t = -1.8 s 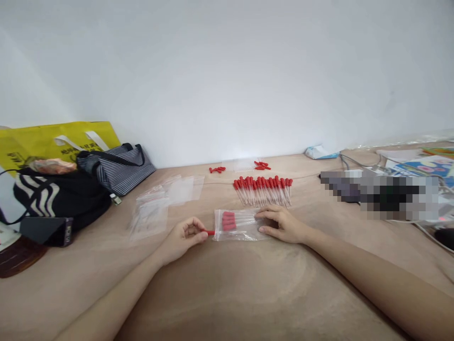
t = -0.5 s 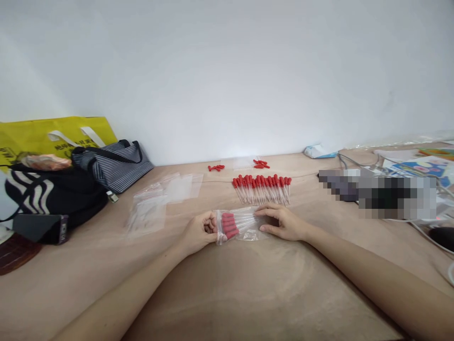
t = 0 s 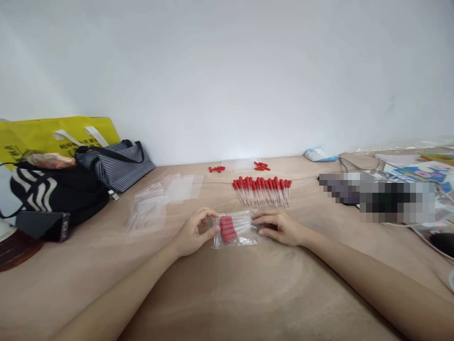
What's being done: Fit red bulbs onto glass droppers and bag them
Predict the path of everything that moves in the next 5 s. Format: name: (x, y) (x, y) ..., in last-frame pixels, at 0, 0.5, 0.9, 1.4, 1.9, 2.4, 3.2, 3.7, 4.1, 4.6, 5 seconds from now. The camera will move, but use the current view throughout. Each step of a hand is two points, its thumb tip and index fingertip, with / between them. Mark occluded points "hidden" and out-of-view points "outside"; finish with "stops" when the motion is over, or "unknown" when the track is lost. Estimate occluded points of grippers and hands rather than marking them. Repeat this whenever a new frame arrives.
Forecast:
clear zip bag: (237, 229) (231, 242) (210, 194) (212, 187) stops
clear zip bag: hidden hidden hidden (150, 204) (196, 210) (253, 217) (249, 233) (251, 230) stops
glass dropper with red bulb: hidden hidden hidden hidden hidden hidden hidden hidden (238, 191) (237, 190) (202, 209)
left hand: (218, 227)/(219, 218) (221, 239)/(212, 235) (210, 194)/(202, 195) (173, 206)/(153, 202) unknown
right hand: (260, 234)/(251, 225) (257, 239)/(247, 226) (261, 232)/(251, 223) (260, 231)/(252, 224) (258, 230)/(251, 220) (256, 213)/(251, 203) (255, 254)/(244, 220) (255, 248)/(249, 210) stops

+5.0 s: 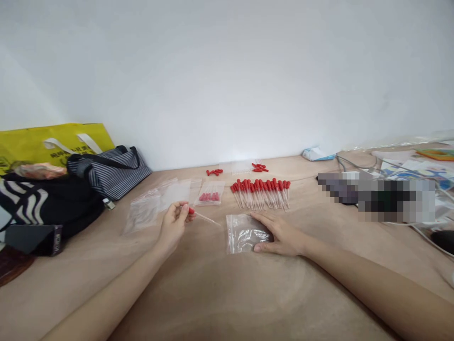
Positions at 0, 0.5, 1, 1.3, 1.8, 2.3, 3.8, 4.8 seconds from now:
glass dropper with red bulb: (201, 216) (232, 230) (241, 235) (241, 234) (244, 228) (244, 228) (244, 228) hidden
glass dropper with red bulb: hidden hidden hidden hidden hidden (237, 194) (217, 230) (241, 233)
left hand: (192, 202)/(188, 202) (222, 231)/(218, 228) (229, 239)/(235, 232) (228, 237)/(235, 236) (221, 217)/(220, 214) (241, 176)/(239, 176) (204, 224)/(201, 225) (226, 237)/(220, 229)
right hand: (256, 252)/(249, 215) (253, 253)/(246, 215) (260, 256)/(249, 213) (269, 254)/(256, 211) (263, 250)/(253, 213) stops

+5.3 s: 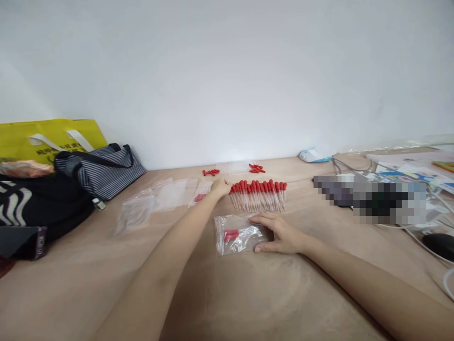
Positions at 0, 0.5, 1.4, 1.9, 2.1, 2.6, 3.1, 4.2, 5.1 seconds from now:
glass dropper with red bulb: (233, 198) (233, 199) (196, 225) (226, 230) (234, 230) hidden hidden hidden hidden
glass dropper with red bulb: hidden hidden hidden hidden hidden (235, 196) (235, 196) (199, 215) (232, 222)
left hand: (233, 183)/(230, 184) (234, 181)/(233, 180) (184, 220)/(180, 217) (216, 234)/(211, 230) (221, 232)/(218, 228) (220, 224)/(218, 226) (233, 195)/(231, 196) (194, 207)/(185, 203) (222, 224)/(221, 220)

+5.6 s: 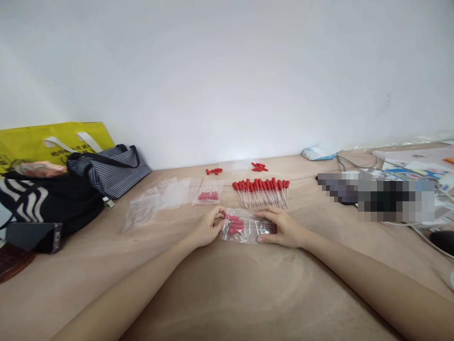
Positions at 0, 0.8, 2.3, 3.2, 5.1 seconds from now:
glass dropper with red bulb: hidden (238, 194) (195, 214) (217, 221) (236, 219)
left hand: (230, 222)/(228, 219) (225, 230)/(225, 230) (183, 203)/(177, 206) (205, 219)/(199, 218) unknown

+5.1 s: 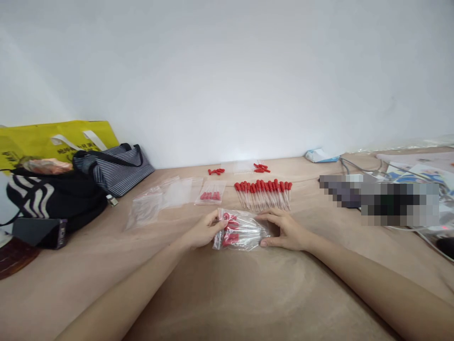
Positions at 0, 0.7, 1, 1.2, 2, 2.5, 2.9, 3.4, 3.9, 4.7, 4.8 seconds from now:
clear zip bag: (240, 230) (201, 194) (214, 192) (222, 192) stops
clear zip bag: hidden hidden hidden (143, 215) (208, 214) (249, 236) (251, 237) (258, 238) (256, 236) stops
glass dropper with red bulb: hidden hidden hidden hidden hidden hidden hidden (239, 196) (239, 196) (223, 193) (217, 208)
right hand: (263, 248)/(255, 220) (262, 245)/(254, 221) (262, 245)/(253, 221) (262, 245)/(253, 222) (256, 238)/(251, 216) (264, 224)/(253, 216) (256, 248)/(247, 225) (268, 245)/(254, 227) (269, 241)/(257, 226) stops

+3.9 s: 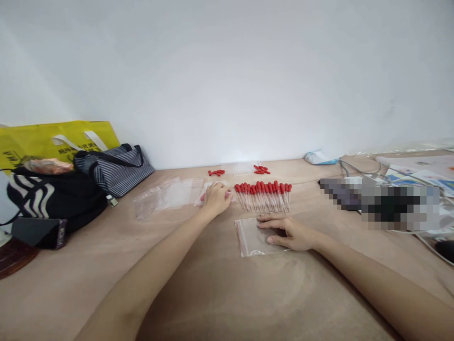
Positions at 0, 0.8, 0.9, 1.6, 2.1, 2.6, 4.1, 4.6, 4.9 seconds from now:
clear zip bag: (257, 237) (256, 236) (256, 235) (254, 234) (253, 235) (246, 238) stops
glass dropper with red bulb: (239, 197) (223, 193) (217, 209) (228, 225) (237, 231) (237, 234) (246, 238) stops
glass dropper with red bulb: hidden hidden hidden hidden hidden hidden (244, 194) (242, 183) (196, 214)
left hand: (233, 194)/(232, 194) (218, 182)/(214, 182) (210, 196)/(202, 193) (219, 219)/(213, 217) (225, 230)/(219, 230) (232, 236)/(226, 234) (248, 184)/(246, 185) (239, 168)/(238, 175) (188, 199)/(184, 198)
right hand: (269, 243)/(257, 227) (268, 243)/(256, 226) (267, 242)/(256, 226) (263, 243)/(253, 226) (262, 253)/(250, 226) (251, 258)/(241, 230) (264, 259)/(251, 229) (264, 259)/(251, 228) (264, 259)/(251, 225)

